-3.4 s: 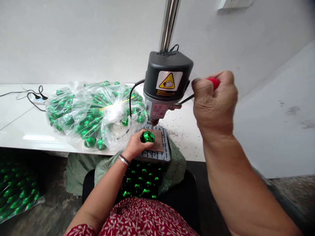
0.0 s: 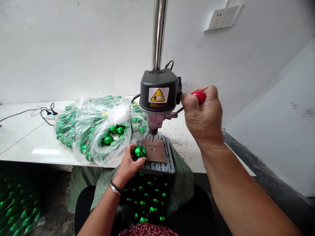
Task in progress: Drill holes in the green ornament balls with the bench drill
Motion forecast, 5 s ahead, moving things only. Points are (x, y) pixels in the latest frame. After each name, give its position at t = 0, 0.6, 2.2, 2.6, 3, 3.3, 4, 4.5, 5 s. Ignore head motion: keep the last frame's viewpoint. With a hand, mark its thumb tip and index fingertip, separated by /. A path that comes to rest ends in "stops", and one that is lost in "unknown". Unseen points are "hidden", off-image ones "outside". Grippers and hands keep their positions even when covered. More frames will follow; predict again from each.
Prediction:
drill feed lever with red knob: (198, 98) (197, 96) (197, 96) (198, 96) (197, 96) (198, 96) (200, 102) (200, 113) (199, 121)
green ornament ball: (140, 153) (146, 148) (151, 144) (150, 143) (153, 146) stops
left hand: (144, 158)/(136, 146) (149, 152)/(144, 143) (152, 148)/(150, 138) (152, 147)/(152, 139) (154, 152)/(154, 138) (156, 153)/(153, 138) (157, 152)/(151, 139) stops
right hand: (183, 93)/(190, 97) (185, 91)/(191, 97) (183, 91)/(193, 96) (182, 93)/(194, 98) (182, 93)/(194, 96) (183, 94)/(192, 97) (182, 101)/(193, 103) (187, 109)/(194, 113) (189, 116)/(193, 120)

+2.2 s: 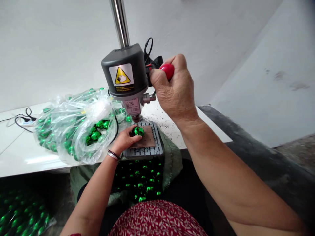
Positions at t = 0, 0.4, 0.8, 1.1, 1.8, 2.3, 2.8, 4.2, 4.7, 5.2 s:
drill feed lever with red knob: (166, 71) (167, 71) (167, 72) (168, 72) (171, 78) (171, 90) (171, 99) (170, 80) (173, 79) (172, 78)
green ornament ball: (138, 132) (137, 131) (140, 133) (140, 133) (141, 134) (140, 134) (140, 134) (139, 135) (137, 182) hidden
left hand: (140, 136)/(138, 127) (139, 135)/(139, 127) (142, 139)/(141, 126) (144, 139)/(140, 126) (145, 139)/(138, 127) (144, 138)/(137, 128) (145, 138)/(137, 129) (144, 140)/(139, 132) (120, 146)/(121, 133) unknown
right hand: (151, 69)/(163, 73) (152, 71)/(164, 74) (152, 71)/(164, 73) (152, 72)/(162, 75) (154, 80)/(165, 81) (158, 88)/(165, 91) (161, 96)/(165, 99) (156, 81)/(163, 83) (158, 80)/(164, 78) (158, 78)/(165, 78)

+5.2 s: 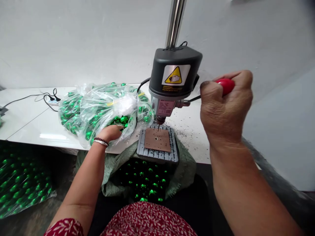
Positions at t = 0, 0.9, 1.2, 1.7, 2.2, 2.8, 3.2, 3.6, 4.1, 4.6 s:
drill feed lever with red knob: (224, 87) (223, 86) (222, 86) (222, 86) (222, 86) (223, 86) (218, 108) (214, 118) (207, 127) (222, 72)
green ornament ball: hidden (146, 141) (145, 136) (151, 134) (154, 135) (158, 136) stops
right hand: (206, 84)/(215, 85) (203, 83)/(213, 86) (206, 80)/(212, 85) (204, 80)/(210, 84) (203, 80)/(211, 84) (204, 80)/(212, 85) (205, 103)/(211, 106) (202, 111)/(204, 115) (197, 118)/(201, 120) (207, 71)/(211, 77)

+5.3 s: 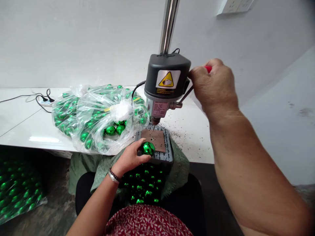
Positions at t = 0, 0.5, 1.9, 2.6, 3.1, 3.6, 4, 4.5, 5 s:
drill feed lever with red knob: (208, 69) (209, 70) (209, 69) (209, 73) (209, 73) (210, 72) (211, 72) (212, 72) (212, 76)
green ornament ball: hidden (123, 128) hidden (145, 139) (148, 134) (149, 133) (149, 133) (150, 133) (153, 135)
left hand: (149, 155)/(147, 140) (120, 132)/(124, 128) unknown
right hand: (195, 69)/(200, 77) (196, 69)/(201, 77) (194, 70)/(201, 76) (196, 72)/(204, 77) (194, 72)/(207, 77) (195, 71)/(210, 76) (195, 71)/(210, 76) (195, 70)/(211, 76) (195, 74)/(211, 78)

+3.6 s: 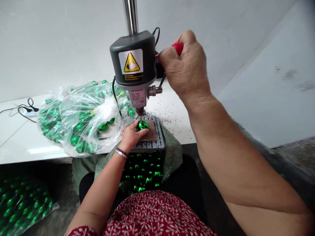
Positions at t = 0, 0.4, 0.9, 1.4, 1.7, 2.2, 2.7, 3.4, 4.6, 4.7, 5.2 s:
drill feed lever with red knob: (177, 49) (178, 48) (179, 48) (179, 52) (180, 70) (180, 91) (179, 99) (182, 86) (185, 67) (185, 66) (183, 68)
green ornament ball: hidden hidden hidden hidden hidden hidden hidden hidden (108, 126) (110, 127) (132, 134)
right hand: (163, 50)/(177, 53) (163, 50)/(177, 53) (163, 49)/(177, 52) (164, 54)/(178, 55) (166, 71)/(175, 73) (168, 89)/(168, 92) (167, 90)/(171, 101) (166, 80)/(171, 90) (166, 61)/(172, 71) stops

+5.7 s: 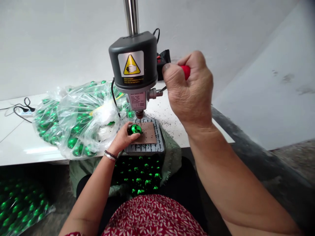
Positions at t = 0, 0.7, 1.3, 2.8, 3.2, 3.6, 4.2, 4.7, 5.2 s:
drill feed lever with red knob: (184, 71) (184, 72) (184, 92) (186, 66) (186, 67) (186, 70) (185, 73) (183, 74) (182, 74)
green ornament ball: (135, 130) (141, 129) (141, 130) (138, 146) hidden hidden hidden hidden hidden
green ornament ball: hidden hidden hidden hidden hidden (112, 120) (126, 138) (135, 131) (139, 128)
left hand: (139, 134)/(135, 125) (143, 136)/(142, 123) (145, 136)/(143, 125) (140, 153)/(140, 139) (107, 130)/(111, 125) (112, 125)/(112, 119) (122, 136)/(127, 133) (138, 131)/(136, 127) (144, 131)/(140, 123)
right hand: (166, 64)/(176, 75) (165, 65)/(177, 73) (166, 85)/(174, 90) (167, 64)/(174, 71) (166, 66)/(174, 70) (166, 67)/(173, 73) (166, 70)/(175, 77) (163, 70)/(174, 75) (163, 68)/(173, 74)

